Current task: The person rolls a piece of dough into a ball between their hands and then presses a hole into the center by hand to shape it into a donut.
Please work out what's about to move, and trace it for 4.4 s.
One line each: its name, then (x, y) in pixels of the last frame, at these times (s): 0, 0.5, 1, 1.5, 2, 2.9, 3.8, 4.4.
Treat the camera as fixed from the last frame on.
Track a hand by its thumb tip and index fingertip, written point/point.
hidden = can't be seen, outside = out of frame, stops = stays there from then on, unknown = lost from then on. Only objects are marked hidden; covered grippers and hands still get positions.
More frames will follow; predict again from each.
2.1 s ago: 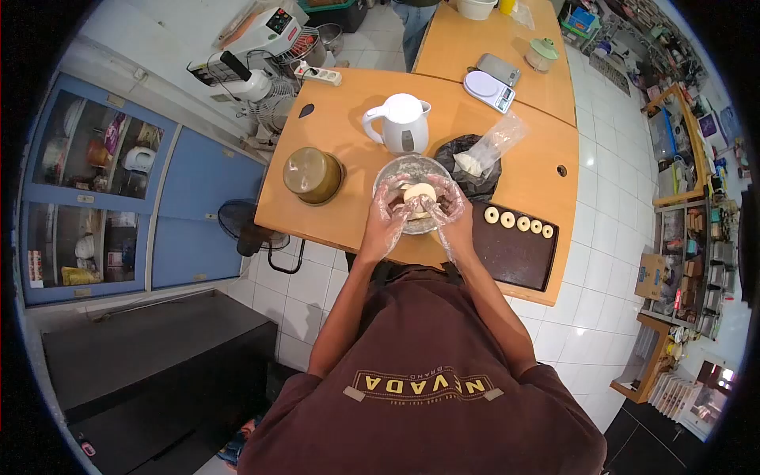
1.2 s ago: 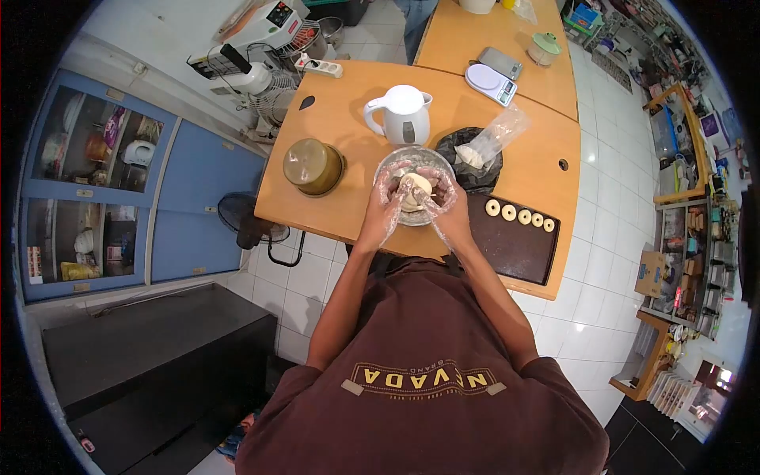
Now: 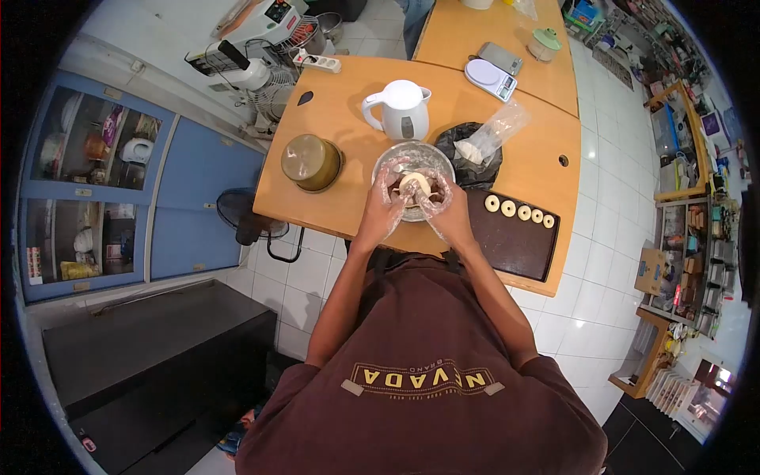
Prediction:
left hand: (413, 191)/(408, 163) (413, 191)/(406, 162) (413, 191)/(408, 163) (413, 199)/(411, 169) (412, 200)/(410, 169) (409, 197)/(407, 177) (410, 200)/(410, 181) (411, 202)/(408, 184)

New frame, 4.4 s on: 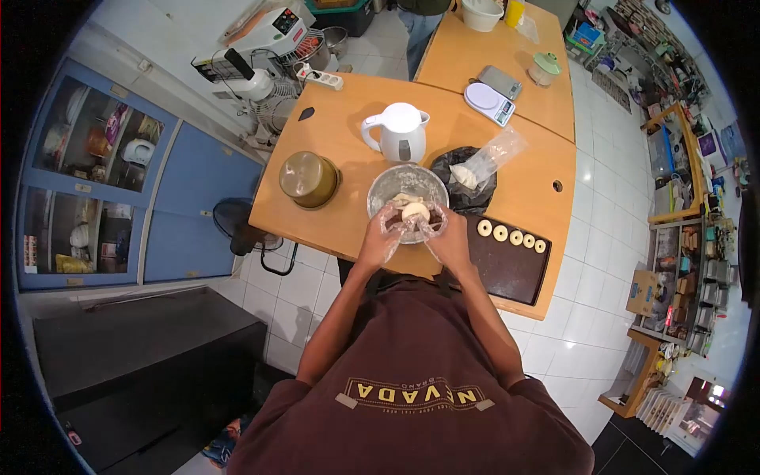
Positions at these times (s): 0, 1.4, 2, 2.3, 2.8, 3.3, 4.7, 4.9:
left hand: (404, 226)/(402, 208) (402, 218)/(403, 201) (405, 220)/(405, 197) (404, 218)/(402, 196) (402, 217)/(401, 192) (401, 221)/(397, 197) (401, 220)/(400, 194) (401, 219)/(399, 200)

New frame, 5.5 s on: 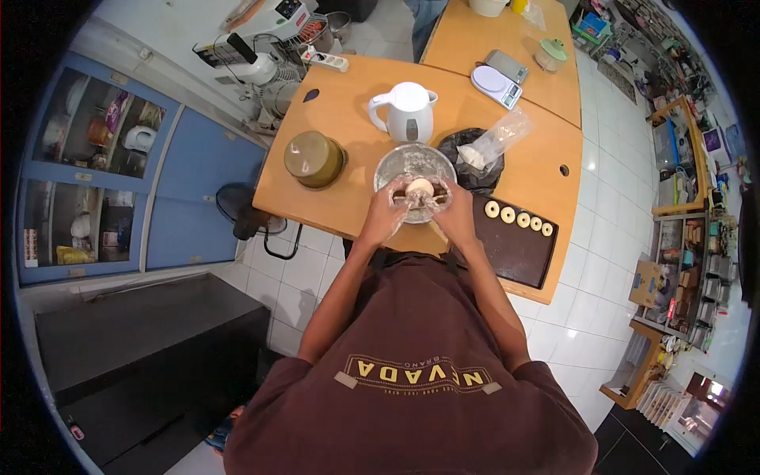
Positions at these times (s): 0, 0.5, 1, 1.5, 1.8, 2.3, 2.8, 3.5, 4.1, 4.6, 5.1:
left hand: (408, 202)/(411, 181) (410, 199)/(413, 180) (412, 199)/(415, 176) (412, 192)/(409, 172) (414, 193)/(412, 174) (411, 193)/(414, 176) (412, 197)/(415, 175) (411, 192)/(413, 177) (408, 181)/(408, 170) (413, 192)/(414, 178) (410, 196)/(413, 176)
right hand: (424, 195)/(430, 184) (422, 195)/(429, 184) (425, 195)/(431, 184) (419, 194)/(425, 183) (422, 193)/(428, 182) (423, 194)/(429, 181) (423, 193)/(431, 180) (426, 183)/(423, 179) (431, 179)/(423, 178) (420, 194)/(423, 179) (421, 193)/(427, 180)

